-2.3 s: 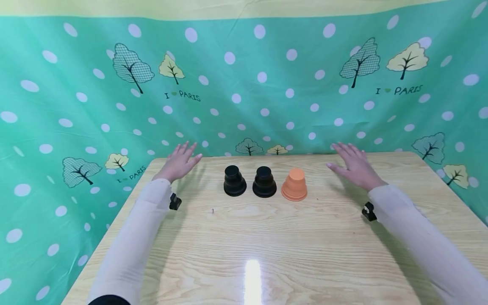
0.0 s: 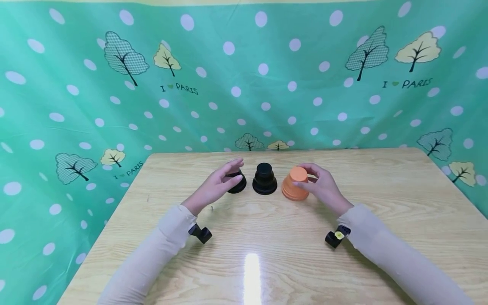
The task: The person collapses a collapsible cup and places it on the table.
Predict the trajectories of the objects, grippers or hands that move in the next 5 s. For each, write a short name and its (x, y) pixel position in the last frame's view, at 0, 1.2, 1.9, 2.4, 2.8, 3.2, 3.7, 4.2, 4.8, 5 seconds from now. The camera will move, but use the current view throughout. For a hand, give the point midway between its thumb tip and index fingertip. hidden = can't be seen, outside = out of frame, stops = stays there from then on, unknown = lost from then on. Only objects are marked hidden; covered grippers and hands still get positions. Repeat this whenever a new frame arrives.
orange collapsible cup: (296, 183) (275, 194) (272, 196) (270, 196) (270, 195) (272, 198) (271, 197) (270, 197) stops
left hand: (240, 167) (258, 179) (265, 184) (263, 185) (262, 183) (264, 184) (266, 183) (266, 185) (267, 182) (268, 180)
right hand: (293, 175) (273, 194) (271, 199) (270, 202) (277, 192) (278, 182) (274, 186) (272, 185) (274, 184) (275, 182)

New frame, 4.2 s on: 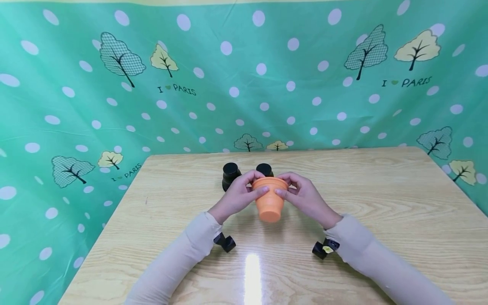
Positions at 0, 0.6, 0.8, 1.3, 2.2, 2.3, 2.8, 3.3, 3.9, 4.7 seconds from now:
orange collapsible cup: (270, 198) (270, 196) (271, 195) (280, 183) (273, 184) (272, 186) (269, 198) (270, 199) (272, 193) (275, 188)
left hand: (266, 186) (267, 183) (268, 181) (266, 176) (264, 174) (263, 176) (267, 184) (270, 186) (262, 177) (266, 177)
right hand: (272, 187) (273, 185) (275, 183) (287, 173) (281, 178) (280, 180) (273, 186) (270, 190) (275, 185) (280, 179)

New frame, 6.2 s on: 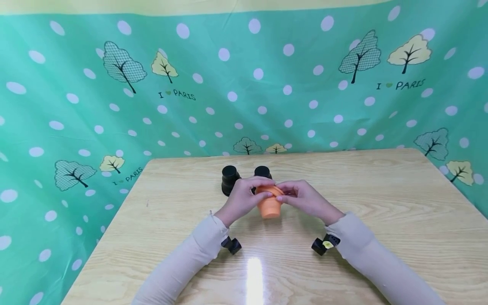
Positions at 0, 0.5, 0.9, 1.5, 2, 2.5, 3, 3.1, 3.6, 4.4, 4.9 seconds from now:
orange collapsible cup: (269, 201) (269, 193) (272, 186) (271, 188) (270, 191) (271, 198) (271, 201) (271, 201) (272, 192) stops
left hand: (272, 190) (262, 177) (263, 175) (264, 178) (264, 179) (268, 186) (270, 190) (270, 190) (265, 183) stops
right hand: (271, 195) (274, 188) (278, 182) (277, 182) (276, 186) (271, 191) (271, 197) (271, 197) (275, 189) stops

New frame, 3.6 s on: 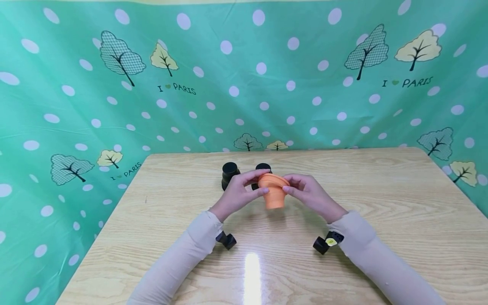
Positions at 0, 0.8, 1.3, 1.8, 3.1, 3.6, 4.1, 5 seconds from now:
right hand: (277, 187) (277, 186) (276, 186) (277, 185) (276, 185) (276, 186) (276, 185) (283, 176)

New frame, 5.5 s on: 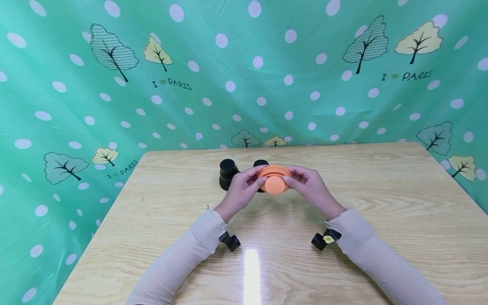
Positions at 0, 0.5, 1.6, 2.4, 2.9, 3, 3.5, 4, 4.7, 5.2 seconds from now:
orange collapsible cup: (274, 180) (275, 190) (277, 182) (275, 184) (274, 188) (274, 189) (272, 194) (273, 186) (272, 183) (273, 188)
left hand: (265, 173) (270, 182) (270, 175) (270, 178) (271, 181) (272, 183) (273, 186) (266, 175) (267, 177) (269, 181)
right hand: (279, 176) (272, 187) (277, 180) (274, 182) (272, 188) (272, 188) (269, 193) (273, 184) (274, 182) (272, 189)

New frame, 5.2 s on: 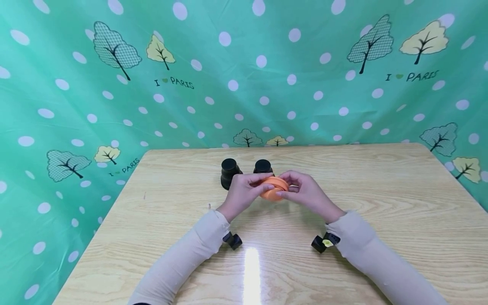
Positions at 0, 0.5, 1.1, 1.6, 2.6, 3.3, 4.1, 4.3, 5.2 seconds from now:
left hand: (271, 181) (272, 183) (269, 176) (269, 177) (270, 180) (269, 185) (266, 193) (265, 190) (268, 180)
right hand: (273, 189) (273, 190) (279, 180) (277, 181) (277, 185) (275, 184) (274, 180) stops

